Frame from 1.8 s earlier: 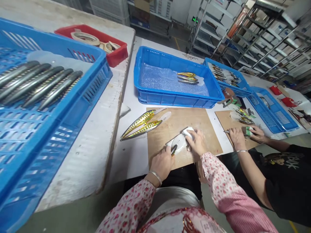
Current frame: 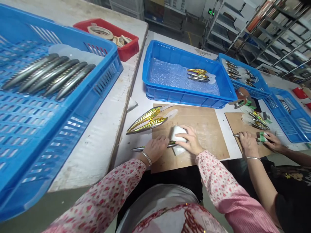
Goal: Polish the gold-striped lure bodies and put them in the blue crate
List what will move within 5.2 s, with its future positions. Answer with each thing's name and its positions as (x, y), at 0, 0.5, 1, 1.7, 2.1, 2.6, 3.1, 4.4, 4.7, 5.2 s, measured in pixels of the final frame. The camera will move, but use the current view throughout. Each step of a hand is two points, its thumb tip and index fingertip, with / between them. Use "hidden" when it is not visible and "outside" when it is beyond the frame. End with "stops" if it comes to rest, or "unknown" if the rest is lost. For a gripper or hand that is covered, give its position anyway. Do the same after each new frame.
white sanding block: (179, 134) (193, 135) (188, 137) (186, 144) (194, 136) (185, 133) (182, 134) (195, 136) (195, 136) (189, 147)
gold-striped lure body: (155, 146) (156, 146) (156, 144) (157, 144) (156, 146) (156, 146) (156, 146) (173, 154) stops
left hand: (165, 143)/(166, 144) (166, 144)/(167, 144) (167, 145)/(167, 141) (169, 146)/(167, 142) (168, 147)/(167, 143) (167, 145)/(166, 143) (166, 143)/(166, 144) (178, 154)/(175, 152) stops
right hand: (180, 141)/(181, 137) (184, 140)/(185, 136) (187, 144)/(187, 139) (182, 149)/(182, 143) (190, 140)/(190, 136) (181, 140)/(182, 136) (181, 142)/(183, 137) (190, 143)/(191, 139) (189, 144)/(191, 140) (188, 146)/(189, 141)

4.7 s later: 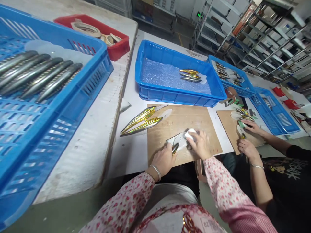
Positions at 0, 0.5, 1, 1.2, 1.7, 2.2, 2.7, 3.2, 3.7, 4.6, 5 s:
white sanding block: (190, 135) (185, 146) (190, 133) (183, 149) (189, 132) (199, 132) (191, 137) (180, 137) (192, 130) (184, 145) (187, 138)
gold-striped lure body: (170, 154) (170, 156) (170, 155) (169, 155) (168, 154) (167, 155) (154, 149) (153, 148) (154, 148) (168, 156) (169, 155)
left hand: (175, 154)/(172, 152) (175, 154)/(172, 152) (175, 154)/(172, 151) (175, 153)/(172, 152) (174, 153)/(171, 151) (174, 154)/(171, 150) (164, 146)/(165, 146) (164, 144)/(164, 145) (168, 145)/(167, 142) (171, 155)/(173, 146) (170, 154)/(172, 146)
right hand: (185, 143)/(186, 139) (183, 145)/(185, 140) (186, 140)/(188, 137) (183, 145)/(183, 140) (185, 139)/(187, 136) (196, 132)/(197, 128) (184, 142)/(185, 137) (179, 144)/(180, 139) (190, 133)/(191, 129) (184, 143)/(185, 138) (184, 139)/(185, 135)

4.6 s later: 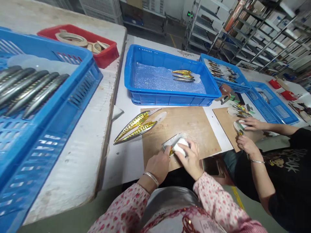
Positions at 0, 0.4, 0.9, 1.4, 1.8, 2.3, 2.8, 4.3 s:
white sanding block: (181, 146) (183, 138) (189, 132) (190, 132) (195, 128) (193, 130) (188, 135) (179, 136)
gold-striped lure body: (166, 158) (166, 157) (166, 155) (165, 153) (165, 156) (157, 160) (152, 152) (152, 148)
left hand: (168, 156)/(170, 147) (166, 156)/(169, 148) (166, 154)/(168, 151) (166, 153)/(167, 150) (165, 155)/(169, 150) (165, 155)/(169, 150) (161, 149)/(166, 145) (162, 145)/(164, 144)
right hand: (180, 143)/(181, 138) (180, 139)/(181, 135) (186, 134)/(187, 130) (184, 141)/(186, 137) (192, 128)/(193, 126) (190, 132)/(191, 130) (184, 142)/(183, 137) (181, 143)/(180, 138)

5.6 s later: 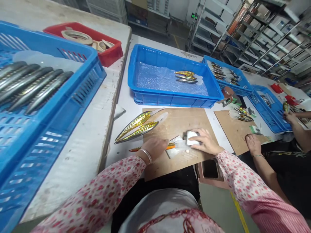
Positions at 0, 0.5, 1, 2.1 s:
white sanding block: (192, 138) (206, 136) (203, 133) (183, 134)
gold-striped lure body: (153, 148) (151, 152) (155, 154) (165, 155)
left hand: (163, 144)/(164, 145) (160, 147)/(165, 145) (158, 155)/(165, 143) (162, 154)/(167, 144)
right hand: (184, 145)/(183, 139) (201, 139)/(201, 135) (198, 132)/(199, 131) (179, 135)/(182, 131)

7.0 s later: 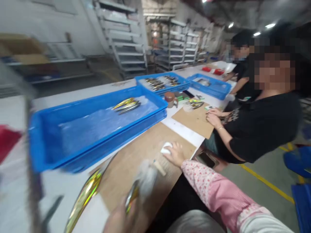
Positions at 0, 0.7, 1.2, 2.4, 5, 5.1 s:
white sanding block: (166, 149) (152, 171) (163, 153) (166, 154) (163, 151) (160, 159)
gold-striped lure body: hidden (147, 202) (138, 217) (127, 205) hidden (131, 202)
right hand: (164, 156)/(165, 149) (155, 176)/(153, 170) (164, 154)/(164, 149) (147, 183)/(152, 181) (164, 159)/(163, 148) (163, 164)/(159, 153)

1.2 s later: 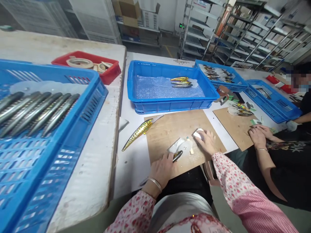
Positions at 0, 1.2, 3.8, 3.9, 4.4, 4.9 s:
white sanding block: (198, 135) (203, 136) (201, 133) (198, 137) (193, 139) (183, 139)
gold-striped lure body: (163, 166) (159, 153) hidden (163, 153) (157, 155) (157, 155)
left hand: (175, 161)/(172, 158) (172, 152)/(172, 150) unknown
right hand: (196, 136)/(197, 132) (179, 148)/(183, 150) (195, 140)/(199, 131) (194, 143)/(196, 133) (189, 145)/(188, 140) (183, 146)/(184, 143)

